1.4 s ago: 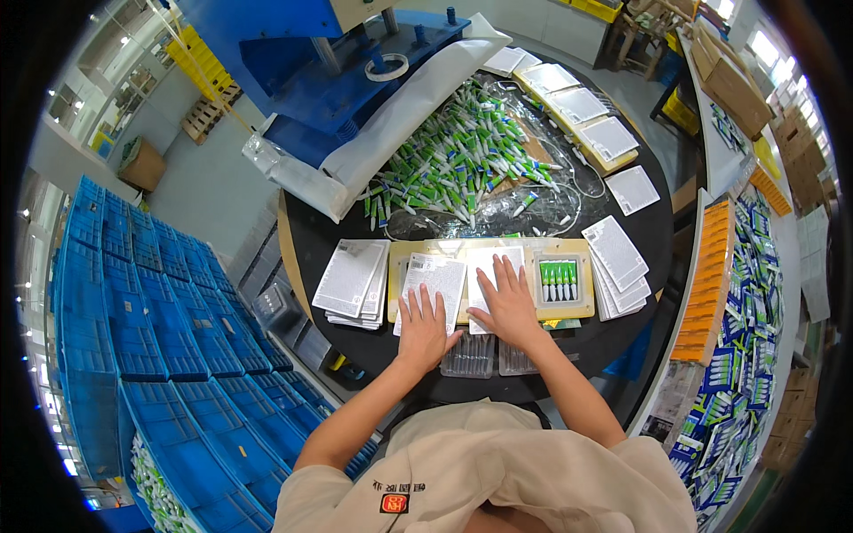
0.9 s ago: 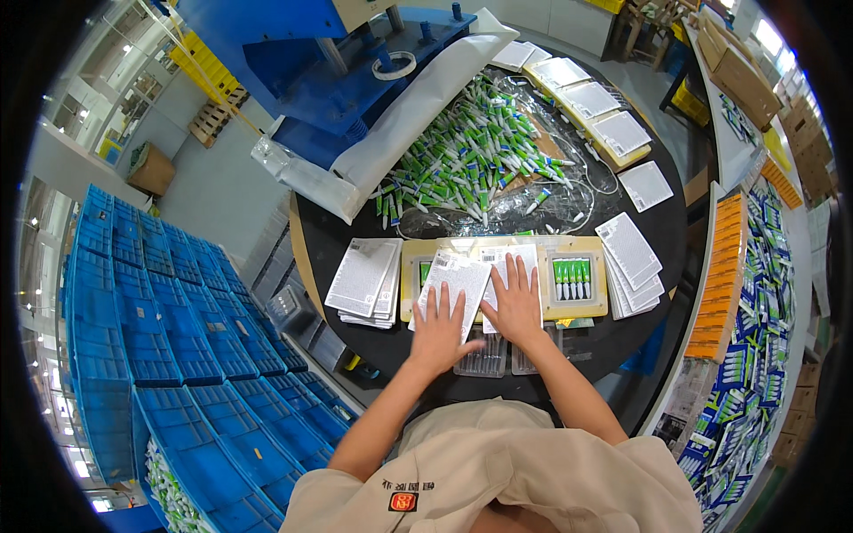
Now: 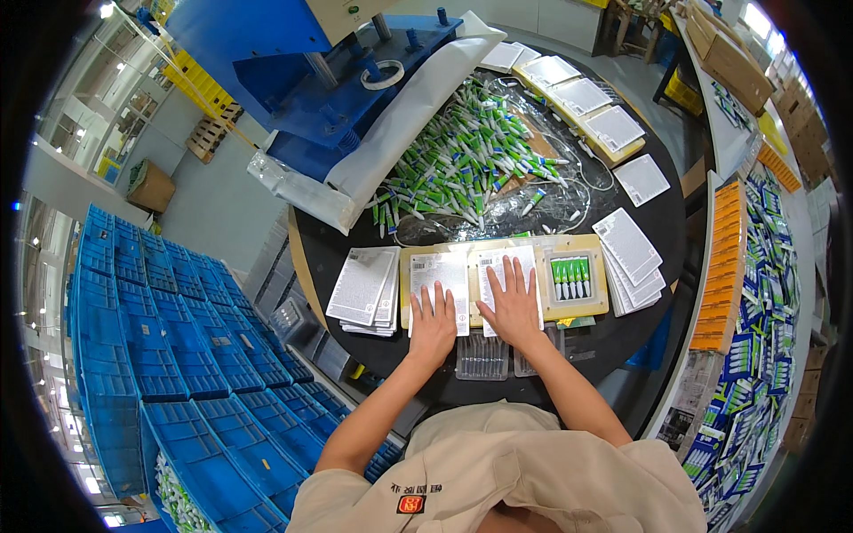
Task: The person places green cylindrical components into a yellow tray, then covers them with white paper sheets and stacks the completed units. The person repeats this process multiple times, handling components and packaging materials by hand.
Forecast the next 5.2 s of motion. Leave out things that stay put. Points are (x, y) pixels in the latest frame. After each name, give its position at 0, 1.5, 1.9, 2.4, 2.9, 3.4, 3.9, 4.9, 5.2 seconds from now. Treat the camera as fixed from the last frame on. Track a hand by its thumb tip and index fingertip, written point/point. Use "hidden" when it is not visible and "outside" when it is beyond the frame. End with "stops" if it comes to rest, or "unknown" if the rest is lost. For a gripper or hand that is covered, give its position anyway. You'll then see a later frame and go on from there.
white printed backing card: (626, 245) (612, 242) (563, 283) (554, 284) (541, 292) (541, 292) (541, 292) hidden hidden
white-backed sealed blister pack: (581, 96) (581, 96) (581, 96) (581, 96) (581, 96) (581, 96) (581, 96) (605, 258) (596, 288)
white-backed sealed blister pack: (613, 128) (613, 128) (613, 128) (613, 128) (613, 128) (613, 128) (613, 128) (613, 128) (450, 296)
left hand: (446, 321)/(445, 291) (454, 301)/(436, 266) (453, 301)/(433, 268) (477, 309)/(460, 276) (371, 333)/(365, 321) (355, 395)/(365, 389) (384, 382)/(405, 372) (434, 342)/(418, 313) (457, 339)/(459, 312)
right hand: (480, 303)/(491, 268) (637, 263)/(628, 245) (584, 322)/(580, 300) (561, 315)/(566, 281) (669, 238)/(680, 233) (654, 315)/(648, 318) (587, 340)/(579, 333) (602, 303)/(597, 275) (558, 334)/(570, 316)

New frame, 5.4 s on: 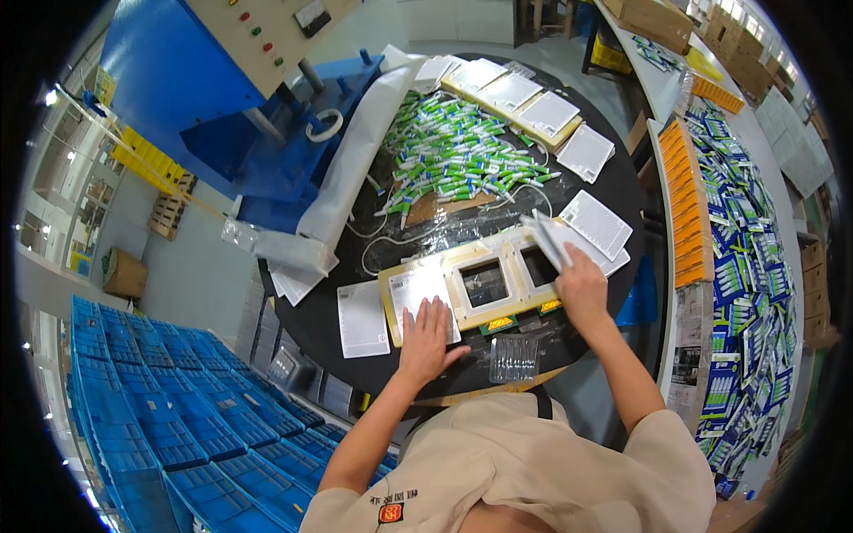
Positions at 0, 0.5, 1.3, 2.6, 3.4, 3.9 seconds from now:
white-backed sealed blister pack: (554, 240) (529, 291) hidden hidden hidden hidden
white-backed sealed blister pack: (548, 245) (519, 293) hidden hidden hidden hidden
white-backed sealed blister pack: (422, 304) (519, 302) hidden hidden hidden hidden
stack of clear plastic blisters: (287, 364) (287, 364) (287, 364) (285, 368) (266, 356) (445, 385)
left hand: (461, 344)/(443, 308) (470, 327)/(500, 306) (308, 394)/(295, 393) (302, 379)/(266, 376) (287, 367)/(254, 358) (470, 399)/(437, 380)
right hand: (564, 274)/(565, 266) (526, 342)/(517, 337) (720, 189)/(714, 186) (289, 370)/(298, 364) (327, 305)/(317, 299) (548, 346)/(544, 342)

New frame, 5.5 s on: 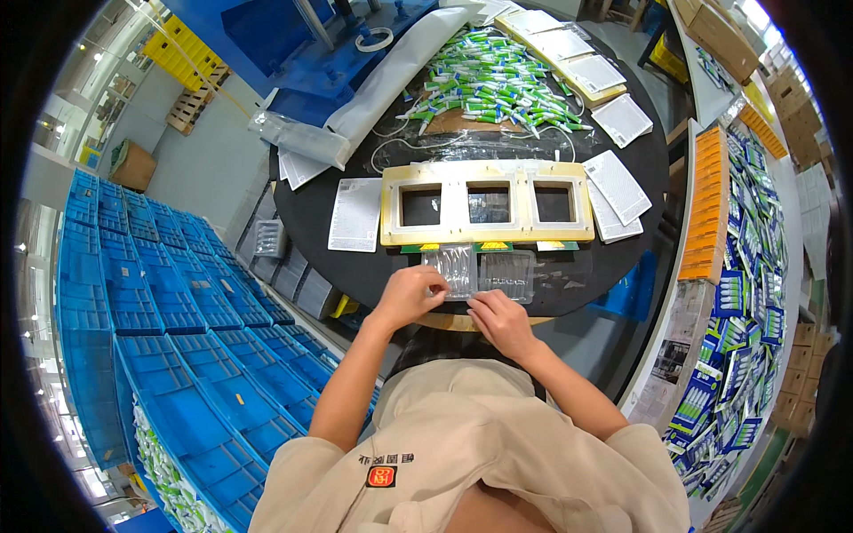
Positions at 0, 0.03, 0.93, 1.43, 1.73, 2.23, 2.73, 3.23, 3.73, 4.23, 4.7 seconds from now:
green glue tube: hidden hidden hidden hidden hidden hidden hidden (423, 131) (409, 132) (386, 206) (392, 210)
left hand: (442, 293)/(444, 287) (439, 290)/(441, 284) (415, 237)/(413, 229) (414, 229)/(415, 227) (413, 232)/(418, 226) (430, 237)/(437, 230) (479, 230)/(477, 210) (426, 138)/(414, 129) (402, 142)/(401, 140) (375, 213)/(378, 208) (387, 220)/(385, 213)
right hand: (473, 314)/(474, 305) (469, 316)/(469, 305) (456, 311)/(459, 309) (463, 312)/(460, 305) (512, 245)/(503, 231) (493, 239)/(483, 208) (559, 234)/(552, 221) (558, 243)/(552, 231) (561, 244)/(557, 226) (537, 221)/(539, 193) (419, 127)/(423, 117)

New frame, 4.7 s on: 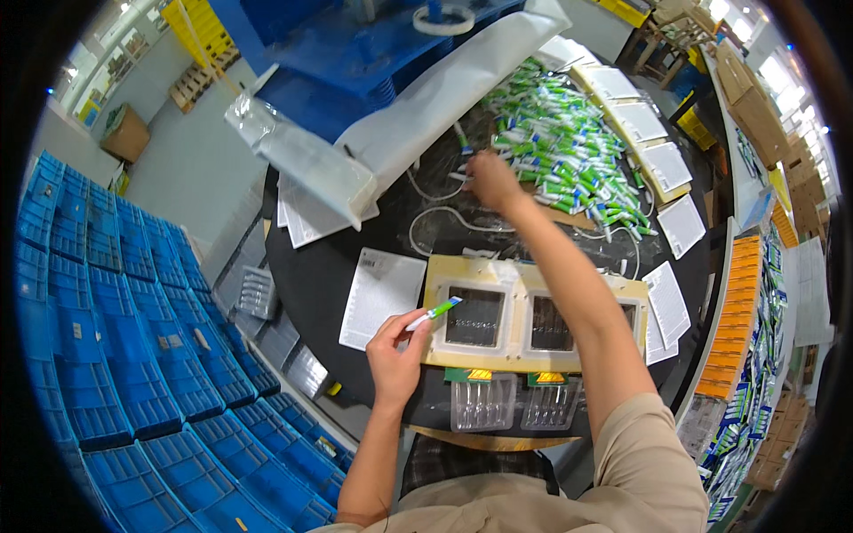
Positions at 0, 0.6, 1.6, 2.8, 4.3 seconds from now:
green glue tube: (435, 313) (453, 304) (455, 310) stops
green glue tube: hidden hidden (496, 312) (479, 309) (479, 309)
green glue tube: hidden hidden hidden (482, 160) (483, 308)
left hand: (424, 323)/(421, 310) (451, 343)/(458, 321) (474, 169)/(468, 163) (474, 173)/(468, 163) (491, 360)/(490, 311)
right hand: (465, 186)/(473, 174) (480, 341)/(470, 321) (505, 329)/(507, 315) (504, 349)/(490, 324) (555, 327)/(565, 316)

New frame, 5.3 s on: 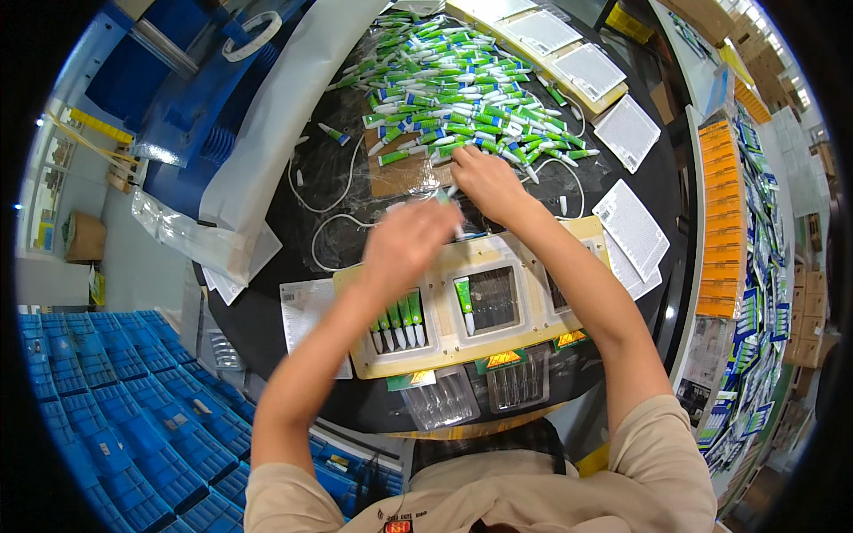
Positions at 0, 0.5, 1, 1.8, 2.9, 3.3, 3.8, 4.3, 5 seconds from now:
green glue tube: (449, 207) (476, 289) (474, 285) (476, 298) stops
green glue tube: (450, 151) (501, 295) (487, 292) stops
green glue tube: hidden hidden hidden hidden (484, 251) (495, 331) (514, 297) (499, 281) (506, 294)
green glue tube: hidden hidden hidden hidden hidden (567, 238) (548, 272) (560, 284) (547, 277)
left hand: (442, 238)/(455, 220) (476, 333)/(486, 311) (468, 322)/(478, 299) (472, 313)/(478, 295) (471, 231)/(474, 232) (503, 341)/(495, 308) (515, 311)/(508, 297) (522, 299)/(506, 289) (502, 168)/(493, 161)
right hand: (468, 182)/(465, 175) (507, 317)/(508, 299) (490, 314)/(501, 301) (507, 283)/(513, 264) (528, 213)/(531, 198) (578, 251)/(579, 235) (555, 298)/(557, 281) (569, 306)/(565, 288) (539, 160)/(535, 154)

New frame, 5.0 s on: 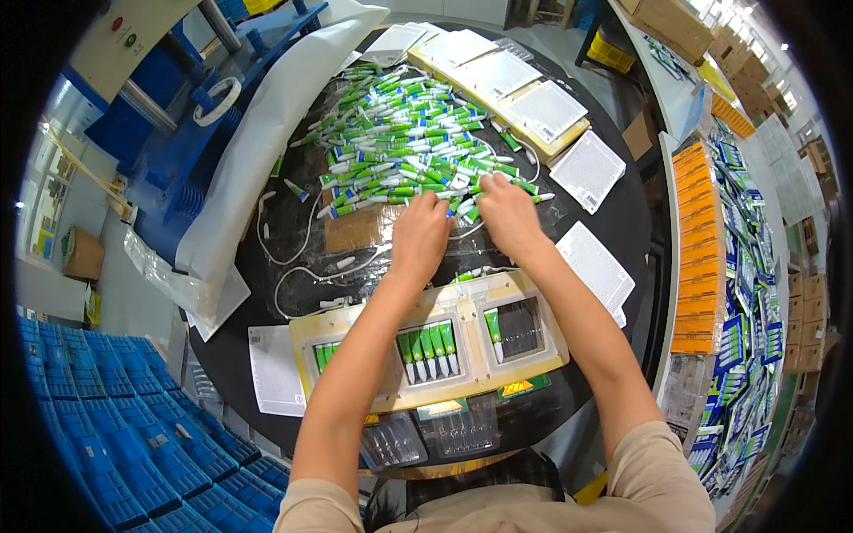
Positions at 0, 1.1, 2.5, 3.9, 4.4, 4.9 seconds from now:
green glue tube: hidden (493, 204) (523, 321) (525, 325) (525, 325) hidden
white printed backing card: (276, 370) (276, 370) (276, 370) (276, 370) (284, 368) (299, 350)
white printed backing card: (596, 266) (596, 266) (596, 266) (581, 264) (583, 283) (517, 282)
left hand: (451, 220)/(442, 213) (528, 353)/(527, 333) (516, 378)/(518, 334) (424, 362)/(412, 329) (322, 415)/(289, 375) (317, 411)/(298, 386)
right hand: (491, 209)/(486, 203) (515, 209)/(510, 193) (545, 280)/(542, 269) (579, 308)/(603, 263) (603, 330)/(593, 295) (568, 351)/(557, 322)

